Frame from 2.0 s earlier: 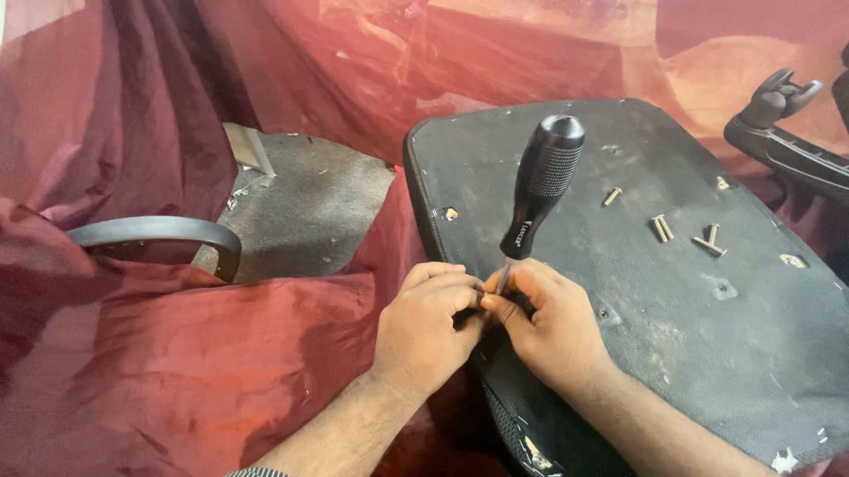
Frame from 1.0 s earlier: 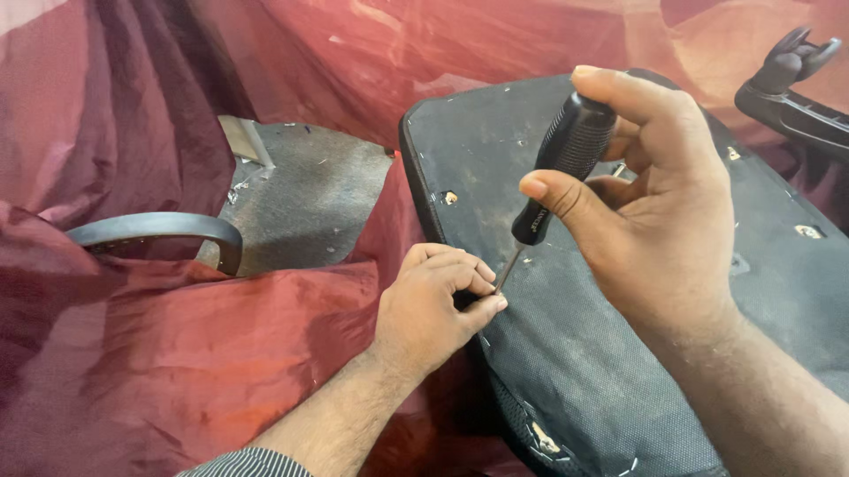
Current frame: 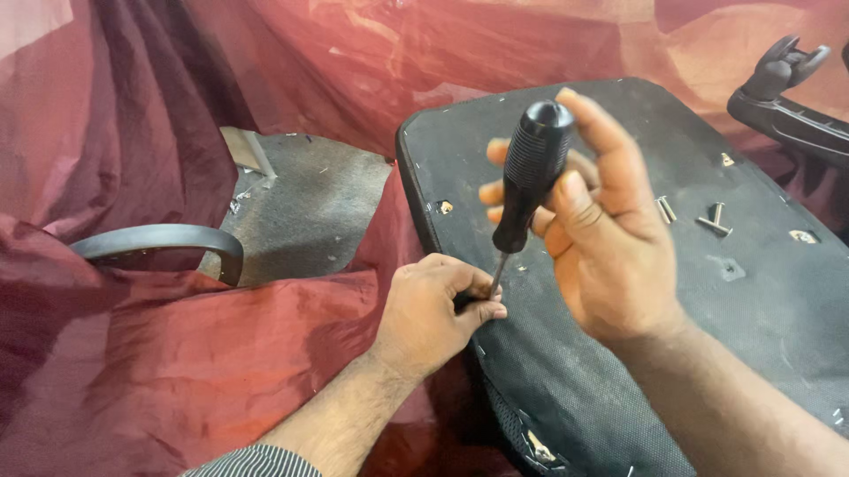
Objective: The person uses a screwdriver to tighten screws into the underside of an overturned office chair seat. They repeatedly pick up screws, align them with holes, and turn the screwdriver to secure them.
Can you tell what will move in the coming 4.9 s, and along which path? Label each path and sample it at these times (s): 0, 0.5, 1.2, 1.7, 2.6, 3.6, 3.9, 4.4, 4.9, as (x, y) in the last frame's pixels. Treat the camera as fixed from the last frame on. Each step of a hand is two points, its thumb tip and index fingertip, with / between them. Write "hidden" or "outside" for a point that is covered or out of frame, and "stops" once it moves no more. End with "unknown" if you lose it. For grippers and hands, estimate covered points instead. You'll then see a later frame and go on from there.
black-handled screwdriver: (527, 186) (527, 183) (540, 177) (551, 169) (546, 164) (562, 170) (562, 180) (564, 161) (556, 181)
left hand: (501, 314)/(488, 293) (503, 305)/(478, 280) (503, 304)/(492, 278) stops
right hand: (568, 197)/(563, 125) (494, 282)/(488, 267) (492, 278)/(494, 271) (513, 268)/(497, 249) (507, 274)/(495, 253) (500, 277)/(503, 260) (502, 279)/(508, 270) (506, 273)/(501, 248) (510, 275)/(500, 251)

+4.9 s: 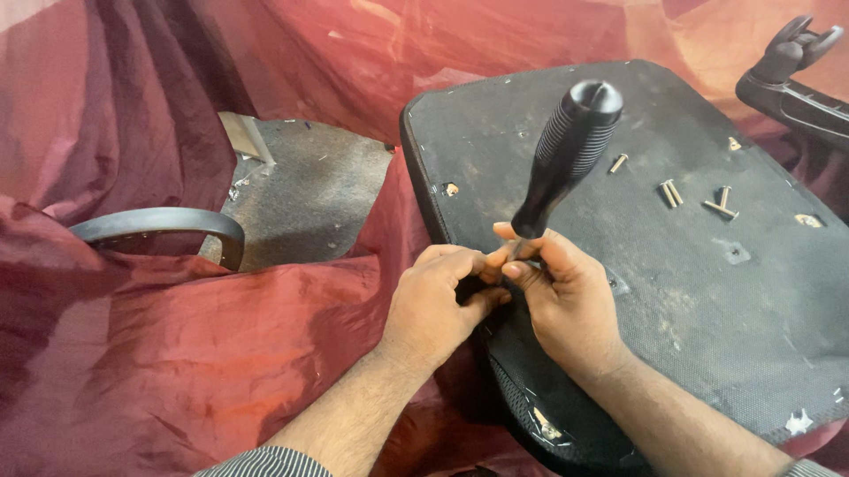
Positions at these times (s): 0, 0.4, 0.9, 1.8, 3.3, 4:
black-handled screwdriver: (557, 170) (556, 155) (566, 151) (565, 161) (576, 149) (578, 149)

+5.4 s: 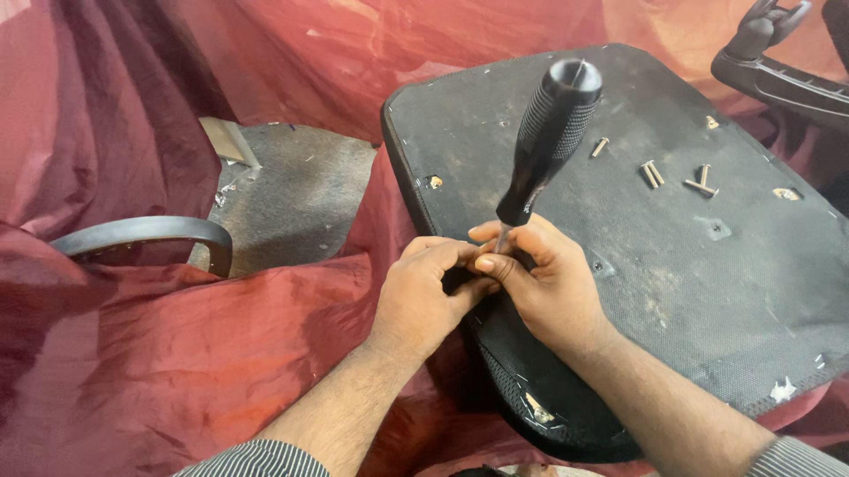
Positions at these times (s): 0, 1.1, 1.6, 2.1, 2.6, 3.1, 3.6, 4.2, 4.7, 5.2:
left hand: (492, 286)/(481, 255) (491, 288)/(479, 259) (491, 285)/(479, 258) (493, 288)/(478, 256) (493, 288)/(479, 257) (490, 290)/(466, 237) (487, 287)/(471, 242) (488, 286)/(476, 248) stops

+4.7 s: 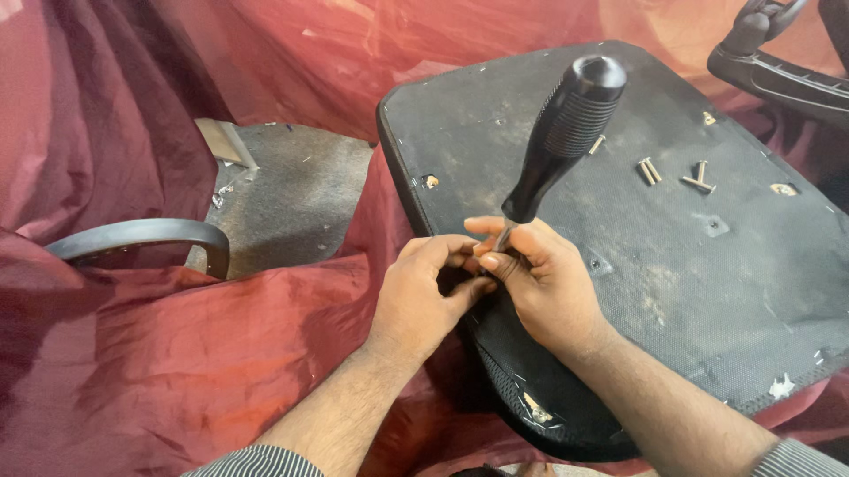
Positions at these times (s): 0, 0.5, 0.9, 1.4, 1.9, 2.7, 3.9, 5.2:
black-handled screwdriver: (552, 154) (535, 146) (531, 152) (518, 141) (542, 134) (549, 142) (564, 136) (538, 147)
right hand: (488, 254)/(482, 252) (491, 255)/(477, 242) (478, 261)/(479, 249) (492, 256)/(481, 226) (495, 252)/(482, 225) (489, 256)/(483, 237) stops

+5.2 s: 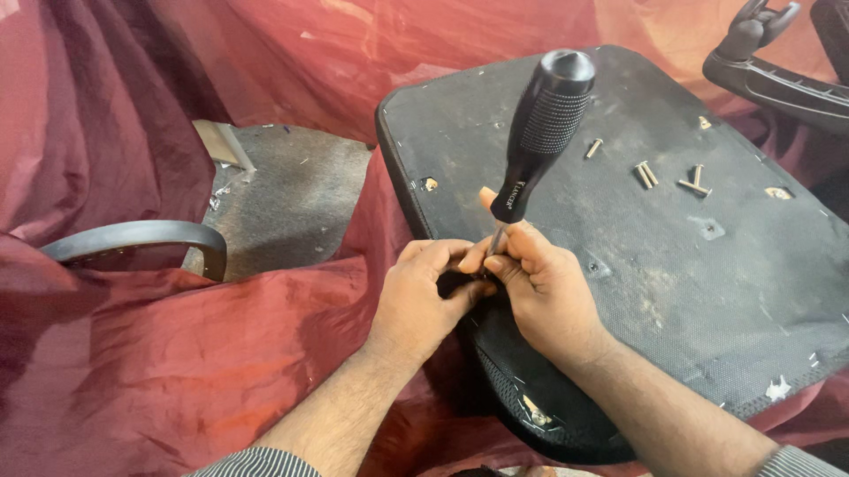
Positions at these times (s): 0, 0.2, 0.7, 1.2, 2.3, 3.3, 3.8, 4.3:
black-handled screwdriver: (533, 150) (526, 149) (483, 160) (529, 147) (559, 141) (555, 141) (548, 151) (545, 154)
right hand: (494, 259)/(481, 235) (490, 258)/(470, 250) (473, 266)/(467, 260) (478, 258)/(477, 260) (497, 255)/(484, 218) (489, 259)/(489, 252) (493, 261)/(478, 252) (481, 262)/(482, 250)

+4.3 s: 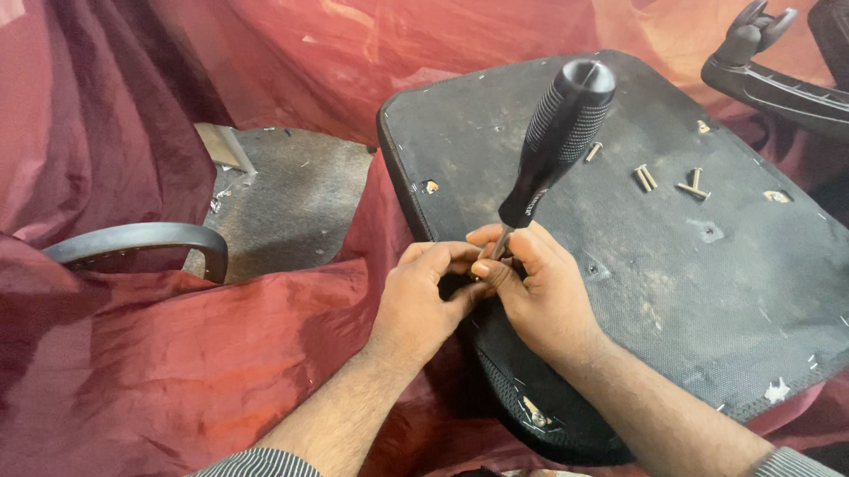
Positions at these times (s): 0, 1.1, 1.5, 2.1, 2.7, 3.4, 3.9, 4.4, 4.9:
black-handled screwdriver: (547, 158) (560, 146) (559, 151) (489, 158) (516, 153) (525, 169) (549, 152) (570, 142) (568, 139)
left hand: (485, 290)/(477, 255) (480, 282)/(475, 266) (481, 280)/(475, 264) (476, 281)/(471, 274) (482, 282)/(487, 257) (486, 280)/(471, 264) (473, 284)/(482, 265) stops
right hand: (482, 265)/(484, 253) (481, 251)/(481, 223) (490, 251)/(484, 217) (475, 263)/(474, 247) (495, 254)/(488, 226) (479, 261)/(477, 252) (499, 255)/(485, 219) (488, 253)/(492, 235) (497, 253)/(490, 217)

